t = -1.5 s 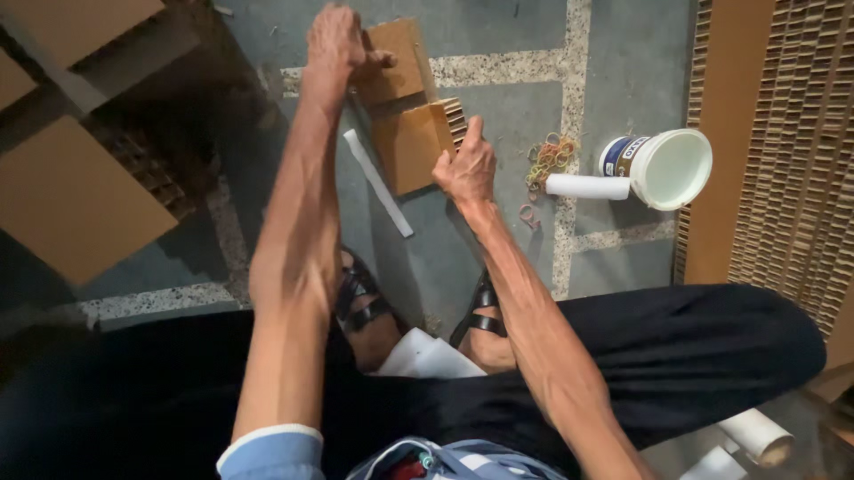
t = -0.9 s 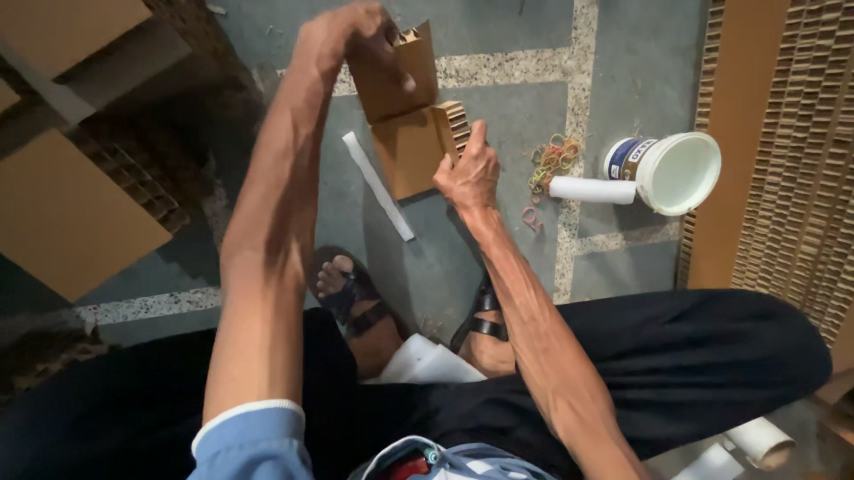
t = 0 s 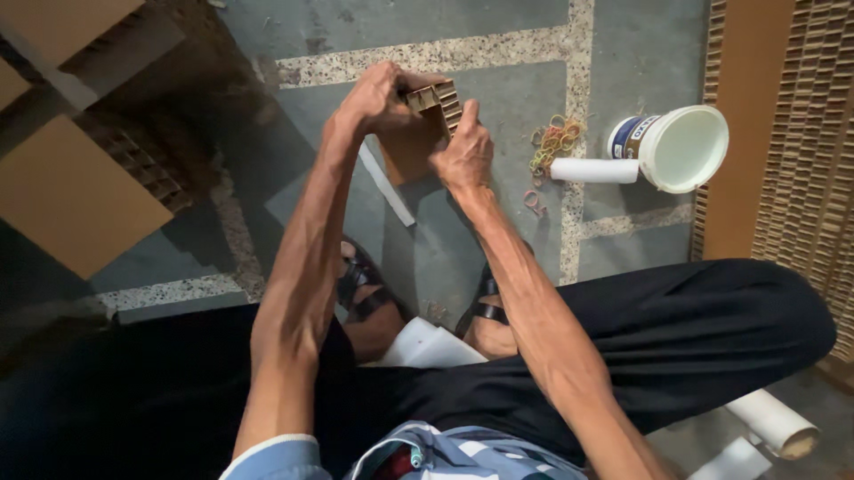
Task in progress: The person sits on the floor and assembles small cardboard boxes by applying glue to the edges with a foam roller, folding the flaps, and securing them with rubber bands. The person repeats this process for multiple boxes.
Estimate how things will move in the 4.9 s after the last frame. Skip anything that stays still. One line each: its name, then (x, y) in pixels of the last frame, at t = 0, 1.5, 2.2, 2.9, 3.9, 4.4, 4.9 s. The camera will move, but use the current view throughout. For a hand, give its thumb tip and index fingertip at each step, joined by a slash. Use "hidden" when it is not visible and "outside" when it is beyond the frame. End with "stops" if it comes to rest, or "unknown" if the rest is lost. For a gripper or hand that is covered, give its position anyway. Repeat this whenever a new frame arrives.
honeycomb cardboard corner piece: (420, 127) (420, 114) (436, 123) (440, 120) (436, 114) stops
pink rubber band: hidden hidden (537, 183) (488, 153) (471, 123) (501, 99) hidden
left hand: (419, 115)/(439, 79) (432, 97)/(433, 48) (437, 95)/(433, 54) (447, 101)/(437, 62) (449, 97)/(435, 61) (450, 95)/(431, 57) (450, 87)/(434, 65)
right hand: (440, 136)/(464, 110) (451, 96)/(460, 86) (543, 185)/(549, 178) (499, 138)/(499, 137) (487, 119)/(481, 132) (488, 107)/(502, 72) (466, 95)/(470, 37)

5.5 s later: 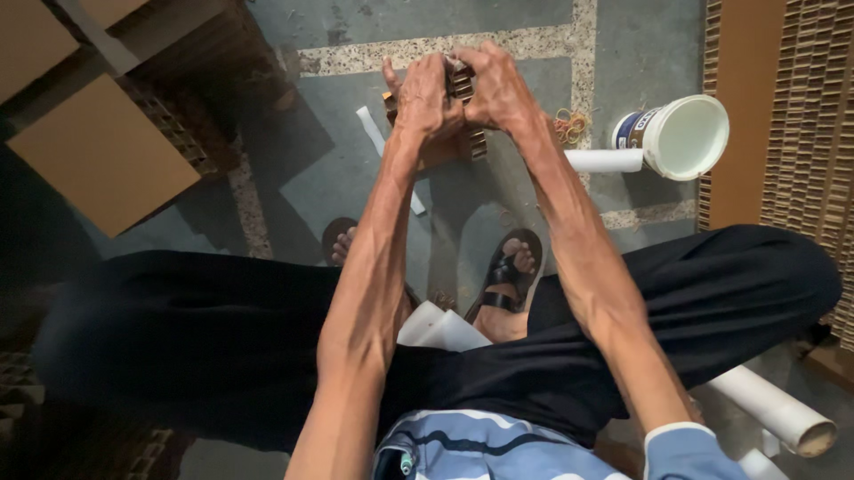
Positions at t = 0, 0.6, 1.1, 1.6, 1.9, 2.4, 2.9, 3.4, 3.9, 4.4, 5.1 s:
honeycomb cardboard corner piece: (454, 120) (443, 127) (433, 129) (436, 134) (439, 130) (425, 113) (429, 104) (392, 75) (410, 147) (443, 171) (463, 197)
thin white foam strip: (382, 152) (382, 152) (382, 152) (382, 152) (382, 152) (382, 152) (382, 152) (382, 152) (525, 90) (496, 216) (528, 246)
pink rubber band: hidden (445, 85) (416, 122) hidden hidden hidden hidden hidden (409, 136) (439, 165) (478, 184)
left hand: (453, 95)/(445, 69) (428, 90)/(421, 58) (374, 95)/(372, 78) (363, 105)/(353, 100) (386, 114)/(392, 128) (486, 128)/(457, 132) (471, 129)/(449, 120) (375, 118)/(347, 86) (314, 138)/(337, 127) (361, 140)/(376, 131) (429, 165)/(409, 154)
right hand: (467, 98)/(459, 51) (458, 124)/(467, 77) (454, 132)/(463, 82) (454, 136)/(466, 84) (450, 128)/(470, 60) (476, 141)/(467, 137) (488, 146)/(474, 124) (396, 184)/(416, 162) (516, 96)/(508, 86) (500, 162)/(504, 136) (524, 180)/(535, 151)

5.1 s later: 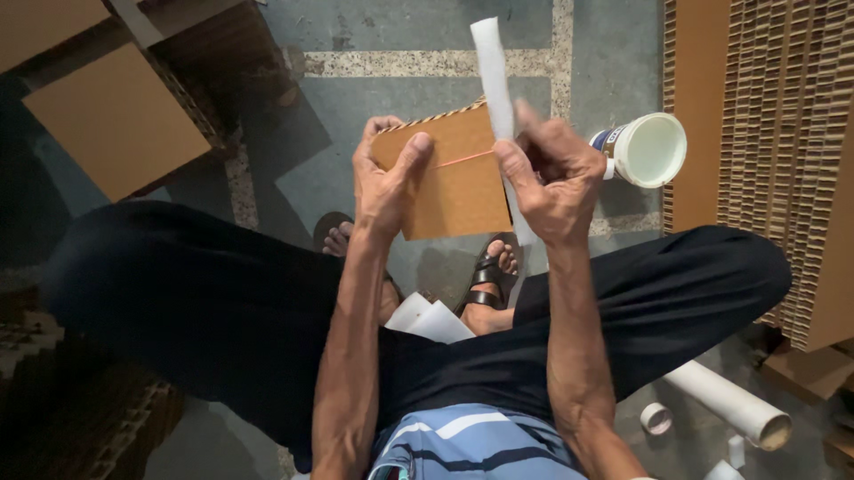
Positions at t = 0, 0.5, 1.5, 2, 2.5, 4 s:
honeycomb cardboard corner piece: (451, 171) (457, 172) (459, 176) (459, 177) (451, 167) (469, 167)
thin white foam strip: (502, 123) (505, 131) (506, 125) (504, 126) (500, 165) (608, 172)
left hand: (424, 138)/(406, 132) (429, 142)/(412, 136) (435, 143)/(414, 136) (436, 143)/(415, 136) (415, 138)/(403, 133) (406, 145)/(407, 128)
right hand: (503, 146)/(512, 121) (513, 133)/(518, 112) (515, 141)/(518, 121) (510, 138)/(510, 120) (508, 181)/(514, 160) (614, 193)/(615, 175)

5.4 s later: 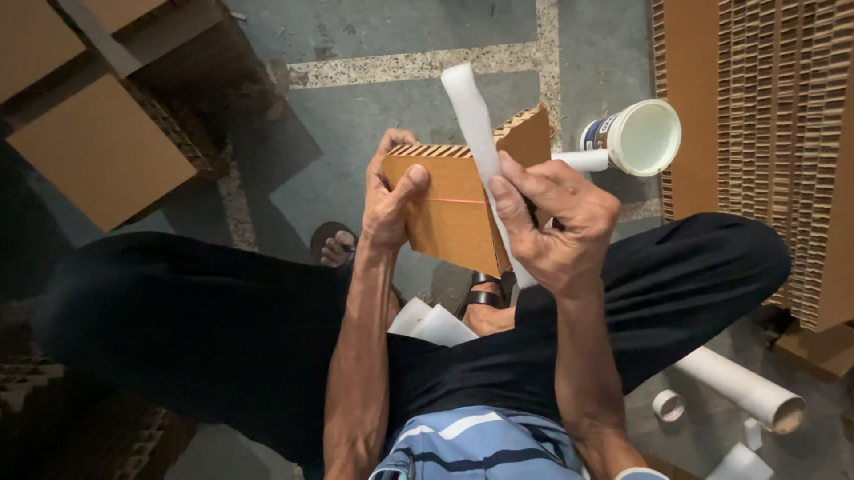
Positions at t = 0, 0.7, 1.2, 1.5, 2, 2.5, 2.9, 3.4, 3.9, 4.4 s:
honeycomb cardboard corner piece: (460, 197) (460, 179) (464, 185) (463, 180) (456, 175) (459, 171) (460, 168) (462, 175) (440, 159) (435, 154)
thin white foam strip: (486, 167) (491, 213) (489, 224) (498, 239) (482, 241) (594, 231) (574, 243) (578, 248) (600, 240) (590, 245)
pink rubber band: (456, 201) (456, 180) (459, 186) (456, 181) (446, 180) (459, 171) (461, 172) (462, 179) (459, 162) (446, 154)
left hand: (420, 169)/(413, 149) (399, 155)/(402, 136) (411, 160)/(414, 147) (398, 159)/(404, 141) (393, 160)/(398, 140) (367, 154)/(390, 135) (365, 153)/(396, 126) (369, 154)/(396, 143) (379, 153)/(368, 133) (370, 154)/(364, 138)
right hand: (499, 184)/(507, 153) (499, 230)/(508, 206) (491, 236)/(498, 217) (512, 250)/(520, 229) (491, 253)/(495, 232) (599, 250)/(580, 230) (577, 260)/(557, 245) (578, 258)/(559, 243) (622, 260)/(566, 225) (542, 254)/(544, 229)

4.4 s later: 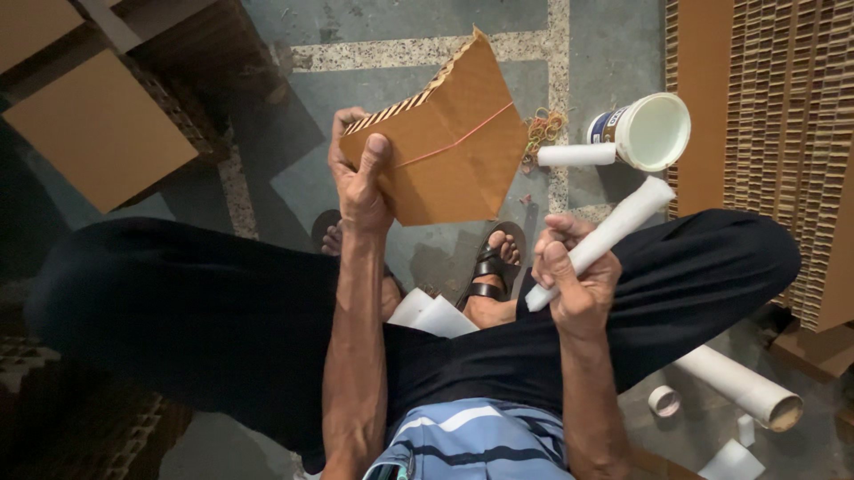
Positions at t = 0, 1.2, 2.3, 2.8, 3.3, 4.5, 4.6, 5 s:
honeycomb cardboard corner piece: (443, 144) (457, 118) (602, 42) hidden hidden hidden hidden hidden
thin white foam strip: (600, 240) (529, 223) (576, 197) (483, 187) (420, 181) (425, 192) stops
white foam glue roller: (576, 156) (576, 156) (576, 156) (576, 156) (576, 156) (715, 137) (731, 136) (696, 131)
pink rubber band: (455, 144) hidden (594, 61) hidden hidden hidden hidden hidden
honeycomb cardboard corner piece: (112, 40) (112, 40) (112, 40) (112, 40) (110, 44) (410, 85) (399, 95) (401, 98)
left hand: (376, 142)/(370, 126) (496, 159)/(459, 133) (582, 265)/(578, 223) outside outside (388, 86)/(379, 58) (385, 102)/(373, 79) (388, 107)/(364, 78)
right hand: (550, 249)/(553, 223) (481, 233)/(494, 204) (566, 154)/(583, 118) (488, 156)/(495, 105) (424, 192)/(433, 169) (689, 128)/(700, 135) (712, 124)/(717, 130) (676, 126)/(674, 138)

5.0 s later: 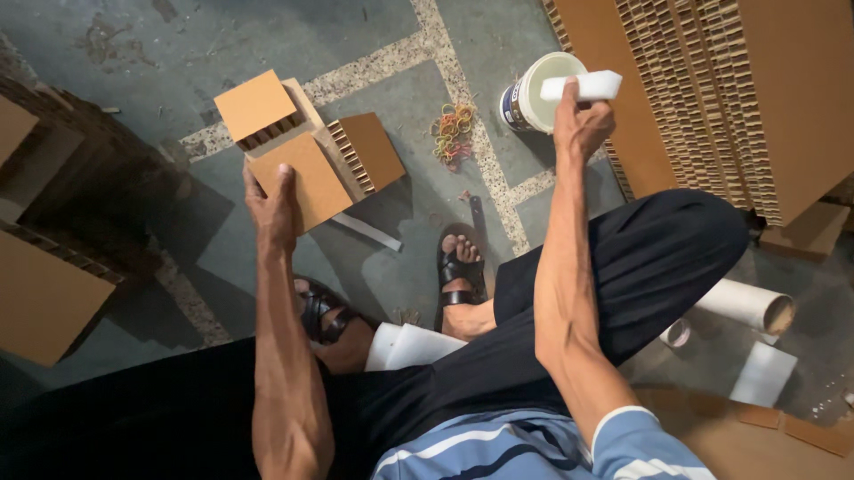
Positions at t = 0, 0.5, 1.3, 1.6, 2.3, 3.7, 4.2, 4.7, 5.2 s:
white foam glue roller: (582, 87) (605, 92) (404, 118) (333, 194) (371, 219) (337, 97) (387, 76) (450, 208) (580, 75)
honeycomb cardboard corner piece: (304, 147) (304, 143) (287, 102) (232, 85) (247, 104) (267, 118) (317, 135) (321, 150) (334, 173)
left hand: (285, 168)/(255, 147) (286, 166)/(248, 145) (269, 150)/(221, 119) (216, 171)/(147, 139) (217, 198)/(148, 166) (248, 199)/(191, 151) (309, 208)/(250, 161) (260, 158)/(225, 117) (292, 168)/(274, 134)
right hand: (572, 80)/(578, 89) (608, 82)/(592, 97) (409, 115)/(412, 102) (342, 174)/(352, 160) (377, 204)/(381, 190) (338, 87)/(338, 74) (369, 60)/(375, 29) (437, 193)/(440, 171) (564, 76)/(583, 78)

